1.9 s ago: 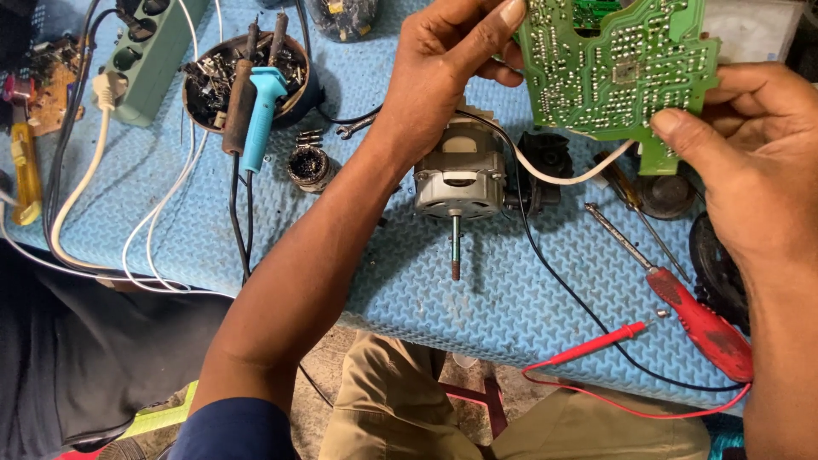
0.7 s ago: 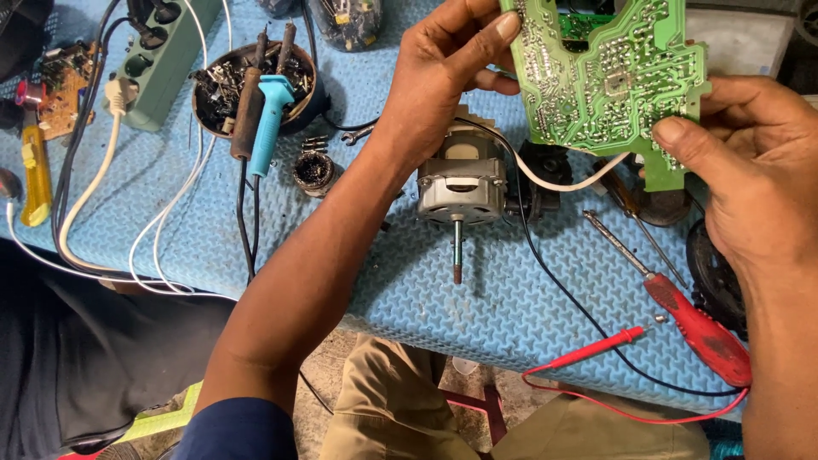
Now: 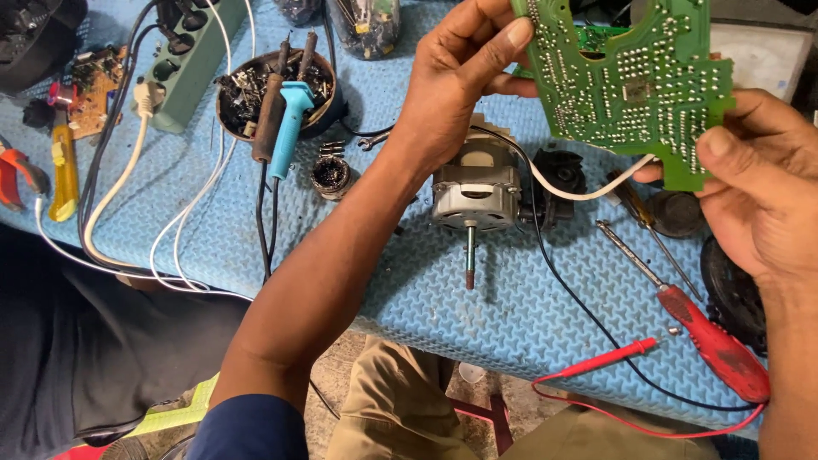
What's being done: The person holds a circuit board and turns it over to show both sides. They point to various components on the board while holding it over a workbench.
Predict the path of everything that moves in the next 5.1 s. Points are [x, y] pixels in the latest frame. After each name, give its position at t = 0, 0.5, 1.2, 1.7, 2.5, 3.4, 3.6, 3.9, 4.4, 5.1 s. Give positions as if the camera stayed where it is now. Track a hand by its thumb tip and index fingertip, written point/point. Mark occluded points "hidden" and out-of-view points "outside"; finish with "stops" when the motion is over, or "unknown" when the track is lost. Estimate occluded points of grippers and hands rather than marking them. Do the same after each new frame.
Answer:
green and orange circuit board: [622, 64] [626, 74] [575, 89] [578, 66] [655, 47] [662, 49] stops
left hand: [519, 40]/[533, 24] [527, 46]/[544, 9] [538, 55]/[567, 26] [493, 57]/[501, 59] outside [500, 14]/outside stops
right hand: [708, 136]/[688, 104] [694, 162]/[688, 118] [636, 222]/[641, 107] [638, 182]/[702, 72] [671, 134]/[779, 50] [696, 128]/[780, 50] stops

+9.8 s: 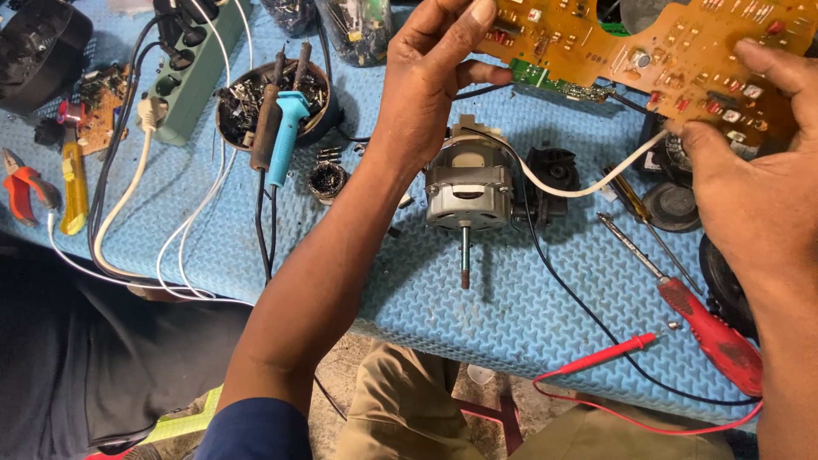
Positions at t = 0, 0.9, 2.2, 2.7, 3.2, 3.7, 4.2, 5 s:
green and orange circuit board: [644, 42] [643, 41] [644, 41] [642, 41] [642, 39] [640, 40] [637, 12] [626, 14]
left hand: [481, 24]/outside [478, 26]/outside [478, 24]/outside [479, 26]/outside [480, 24]/outside [480, 24]/outside [482, 12]/outside [488, 10]/[493, 4]
right hand: [695, 116]/[750, 47] [687, 115]/[749, 45] [690, 115]/[752, 43] [689, 115]/[749, 45] [687, 113]/[750, 47] [690, 116]/[735, 54] [666, 107]/[730, 50] [680, 115]/[719, 57]

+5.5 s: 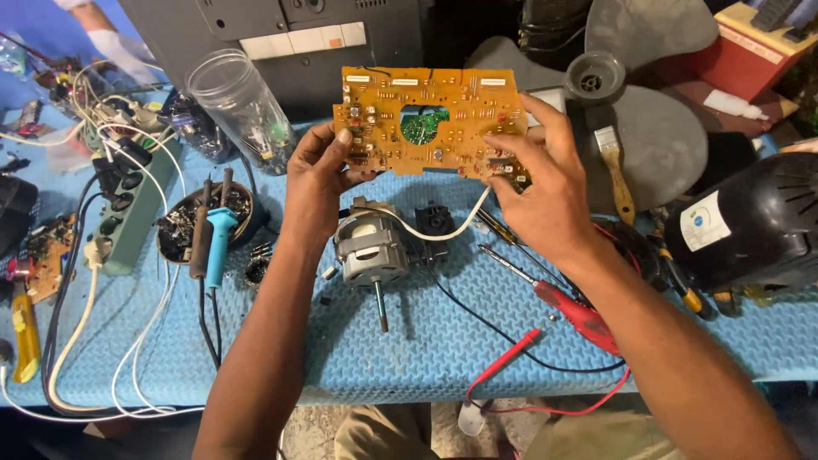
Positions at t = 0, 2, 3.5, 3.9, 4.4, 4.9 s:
green and orange circuit board: [433, 125] [437, 116] [441, 104] [435, 115] [429, 122] [435, 130]
left hand: [348, 137]/[352, 129] outside [342, 122]/[355, 97] [332, 127]/[349, 110] [324, 130]/[342, 108] [329, 133]/[347, 113]
right hand: [487, 175]/[490, 141] [496, 161]/[497, 129] [500, 150]/[509, 107] [490, 154]/[511, 104] [497, 155]/[505, 116] [520, 134]/[517, 116]

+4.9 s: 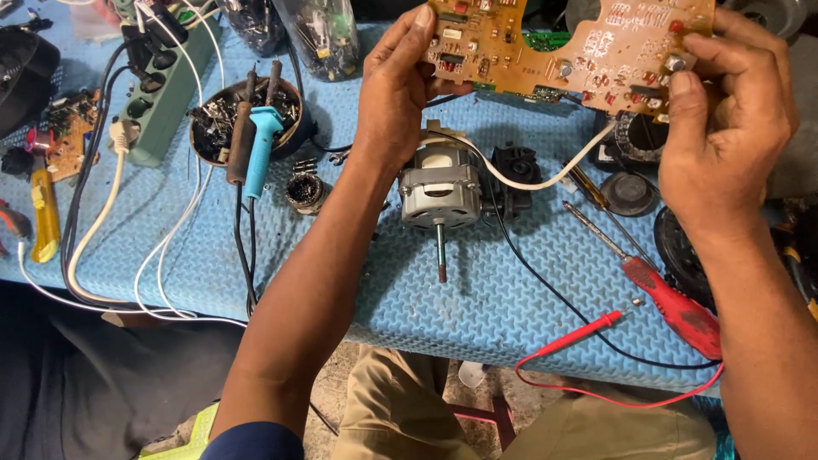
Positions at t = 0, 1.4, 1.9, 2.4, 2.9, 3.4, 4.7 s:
green and orange circuit board: [569, 49] [562, 60] stops
left hand: [425, 28]/[450, 6] [424, 38]/[445, 30] [425, 39]/[446, 33] [426, 39]/[446, 35] [428, 38]/[445, 35] [424, 40]/[445, 28] [427, 35]/[445, 22]

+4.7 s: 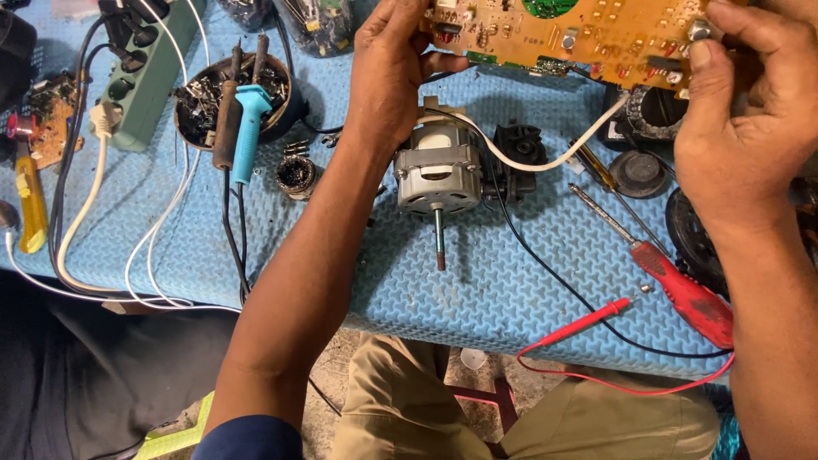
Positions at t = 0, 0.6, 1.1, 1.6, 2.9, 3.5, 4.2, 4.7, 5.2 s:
left hand: [423, 0]/outside [420, 2]/outside outside outside outside outside [447, 9]/outside [440, 6]/outside [439, 6]/outside
right hand: [711, 38]/[716, 17] [714, 44]/[725, 13] [739, 26]/outside [710, 23]/[743, 2] [727, 20]/outside [729, 23]/outside [725, 28]/[743, 1] [718, 31]/[741, 1] [711, 30]/[736, 3]

